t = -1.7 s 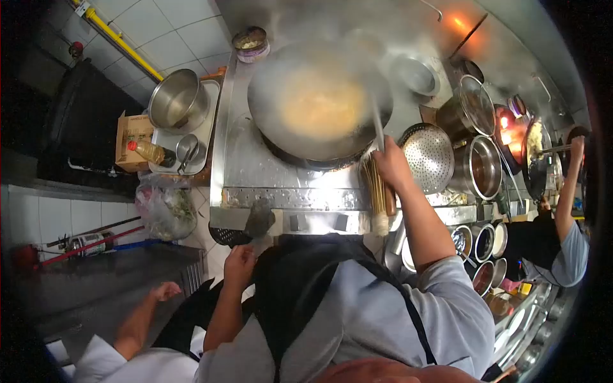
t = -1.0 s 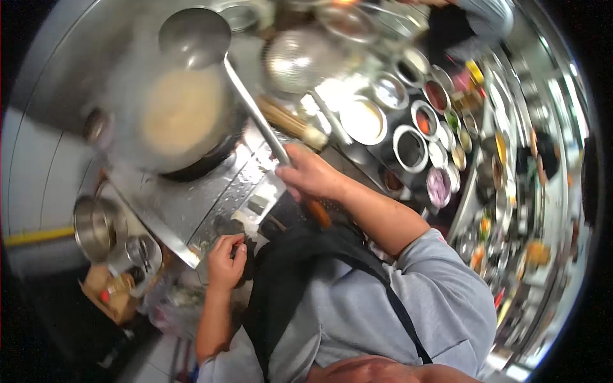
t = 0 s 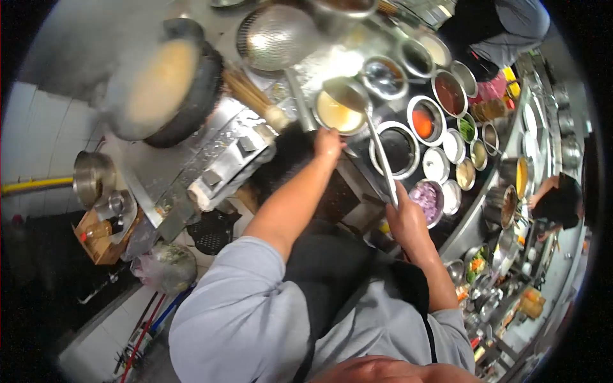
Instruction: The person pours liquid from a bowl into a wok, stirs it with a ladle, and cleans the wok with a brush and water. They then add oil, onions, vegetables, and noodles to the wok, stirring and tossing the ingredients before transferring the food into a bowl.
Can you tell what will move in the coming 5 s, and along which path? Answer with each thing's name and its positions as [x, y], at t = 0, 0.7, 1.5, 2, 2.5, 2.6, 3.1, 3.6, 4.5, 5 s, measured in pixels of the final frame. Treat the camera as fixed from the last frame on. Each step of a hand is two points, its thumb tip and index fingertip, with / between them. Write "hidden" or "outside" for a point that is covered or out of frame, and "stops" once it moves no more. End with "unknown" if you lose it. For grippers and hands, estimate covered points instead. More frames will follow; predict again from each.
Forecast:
right hand: [392, 208]/[394, 178] [394, 199]/[400, 170] [396, 207]/[402, 174] [392, 201]/[399, 169] [393, 196]/[398, 165] [391, 196]/[396, 166] [405, 217]/[407, 184] [392, 202]/[401, 168] [395, 201]/[398, 176] [389, 192]/[382, 173]

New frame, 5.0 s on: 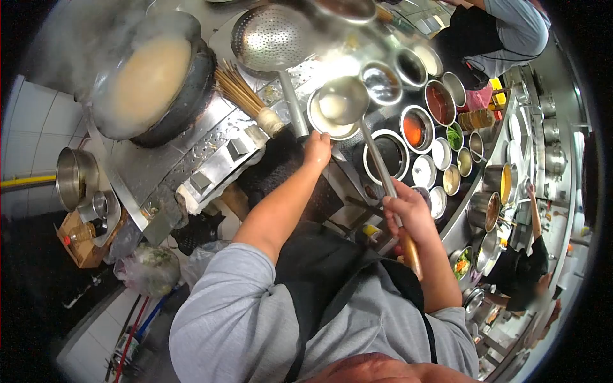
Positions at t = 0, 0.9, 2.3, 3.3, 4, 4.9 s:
long steel ladle with wooden handle: [374, 151] [378, 147] [183, 75] [160, 65] [194, 45] [367, 143]
dark grey cloth: [164, 211] [164, 211] [174, 199] [179, 119] [170, 192] [170, 213]
left hand: [326, 131]/[326, 134] [327, 132]/[323, 137] [179, 207]/[168, 207] [161, 115]/[167, 111] [179, 193]/[163, 193] [330, 139]/[327, 145]
right hand: [386, 200]/[378, 181] [399, 185]/[386, 179] [194, 88]/[194, 77] [188, 81]/[174, 62] [226, 76]/[221, 56] [375, 211]/[384, 183]

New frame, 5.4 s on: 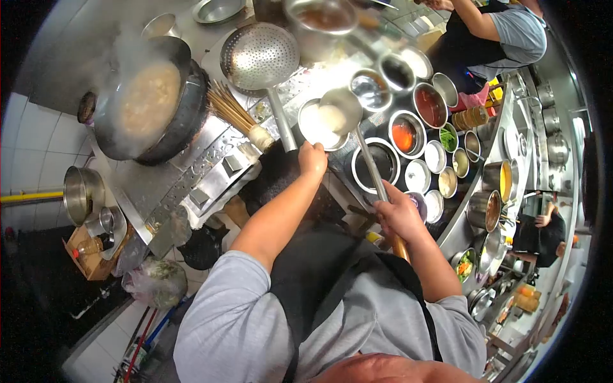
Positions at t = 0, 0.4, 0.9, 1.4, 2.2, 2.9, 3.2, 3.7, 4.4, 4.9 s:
long steel ladle with wooden handle: [367, 155] [352, 158] [190, 111] [172, 87] [173, 124] [173, 124] [173, 124] [173, 124] [173, 124] [167, 82]
dark grey cloth: [172, 226] [172, 226] [178, 215] [172, 227] [162, 150] [155, 155] [156, 154] [148, 196] [174, 195] [162, 147]
left hand: [317, 140]/[318, 144] [317, 158]/[314, 167] [185, 217]/[170, 214] [158, 222]/[169, 216] [152, 141]/[159, 138] [136, 149]/[152, 142] [138, 146]/[152, 139] [130, 201]/[141, 183] [159, 197]/[166, 188] [145, 159]/[158, 150]
right hand: [379, 202]/[378, 178] [383, 207]/[371, 195] [219, 136]/[215, 132] [177, 107]/[178, 87] [276, 175]/[276, 183] [281, 145]/[278, 144] [277, 145]/[274, 144] [250, 190]/[260, 194] [184, 141]/[178, 108] [181, 94]/[181, 82]

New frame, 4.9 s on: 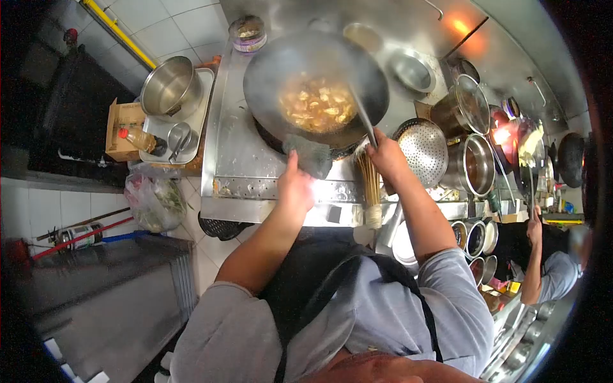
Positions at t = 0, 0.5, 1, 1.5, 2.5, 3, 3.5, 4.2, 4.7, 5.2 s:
long steel ladle with wooden handle: [362, 115] [372, 142] [351, 126] [357, 119] [333, 216] [304, 294] outside outside outside outside
large black wok: [316, 90] [317, 90] [316, 91] [315, 90] [305, 129] [318, 184] [361, 312] [351, 382] [352, 358] [332, 330]
dark grey cloth: [309, 156] [321, 161] [320, 162] [318, 162] [294, 219] [232, 275] [255, 330] [294, 376] [283, 355] [253, 321]
left hand: [291, 153]/[302, 153] [316, 148]/[319, 150] [314, 145]/[319, 146] [313, 146]/[317, 147] [293, 206]/[297, 208] [239, 267]/[246, 267] [267, 327]/[266, 330] outside/[298, 381] [289, 362]/[291, 360] [263, 326]/[263, 326]
right hand: [372, 145]/[374, 131] [406, 191]/[399, 161] [361, 154]/[357, 147] [397, 155]/[390, 127] [347, 253]/[333, 247] [290, 328]/[290, 314] outside outside outside outside

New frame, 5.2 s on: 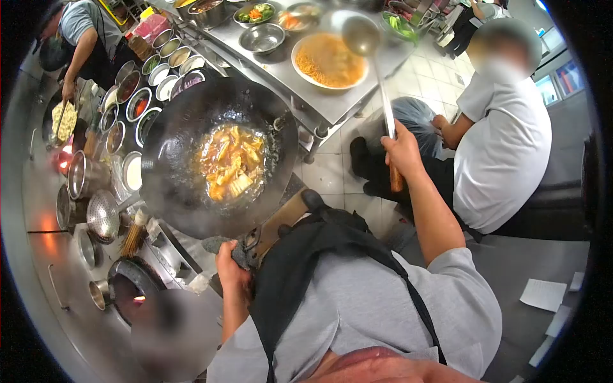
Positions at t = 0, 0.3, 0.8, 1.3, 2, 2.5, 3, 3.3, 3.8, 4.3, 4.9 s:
long steel ladle with wooden handle: [386, 103] [361, 128] [291, 175] [304, 204] [395, 94] [386, 79] [343, 132] [294, 188] [283, 222] [351, 117] [392, 91]
large black wok: [219, 157] [217, 182] [233, 196] [244, 188] [260, 148] [260, 161] [248, 173] [245, 193] [244, 205] [254, 157] [256, 163]
dark grey cloth: [239, 251] [248, 262] [263, 270] [286, 250] [295, 231] [296, 242] [285, 249] [278, 256] [276, 252] [276, 244] [276, 244]
left hand: [233, 241]/[237, 238] [238, 255]/[245, 254] [260, 263]/[264, 262] [275, 245]/[280, 244] [282, 222]/[288, 216] [284, 229]/[288, 224] [276, 242]/[282, 241] [271, 249]/[276, 247] [268, 245]/[274, 245] [271, 236]/[278, 231] [271, 235]/[277, 231]
right hand: [385, 140]/[385, 123] [399, 192]/[391, 167] [348, 195]/[326, 173] [340, 207]/[331, 210] [441, 130]/[414, 116] [408, 120]/[403, 94] [392, 174]/[375, 150] [349, 197]/[323, 183] [317, 224]/[313, 225] [410, 164]/[384, 146] [405, 132]/[401, 109]

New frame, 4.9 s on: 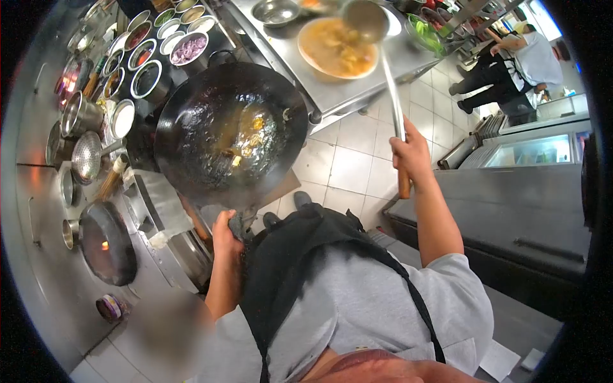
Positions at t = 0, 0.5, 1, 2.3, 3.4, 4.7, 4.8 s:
long steel ladle with wooden handle: [393, 94] [299, 143] [237, 209] [360, 96] [268, 165] [326, 80] [258, 94]
large black wok: [232, 135] [220, 152] [217, 183] [209, 151] [220, 153] [126, 180] [106, 202]
dark grey cloth: [233, 221] [239, 226] [232, 240] [220, 240] [243, 220] [169, 257] [152, 264]
left hand: [229, 211]/[237, 208] [230, 215]/[236, 214] [226, 232]/[232, 232] [215, 231]/[220, 227] [235, 211]/[240, 210] [161, 252]/[168, 244] [146, 258]/[151, 248]
right hand: [394, 141]/[398, 116] [336, 178]/[322, 150] [278, 214]/[266, 214] [401, 170]/[390, 127] [303, 190]/[292, 173] [364, 148]/[354, 134] [309, 163]/[303, 147]

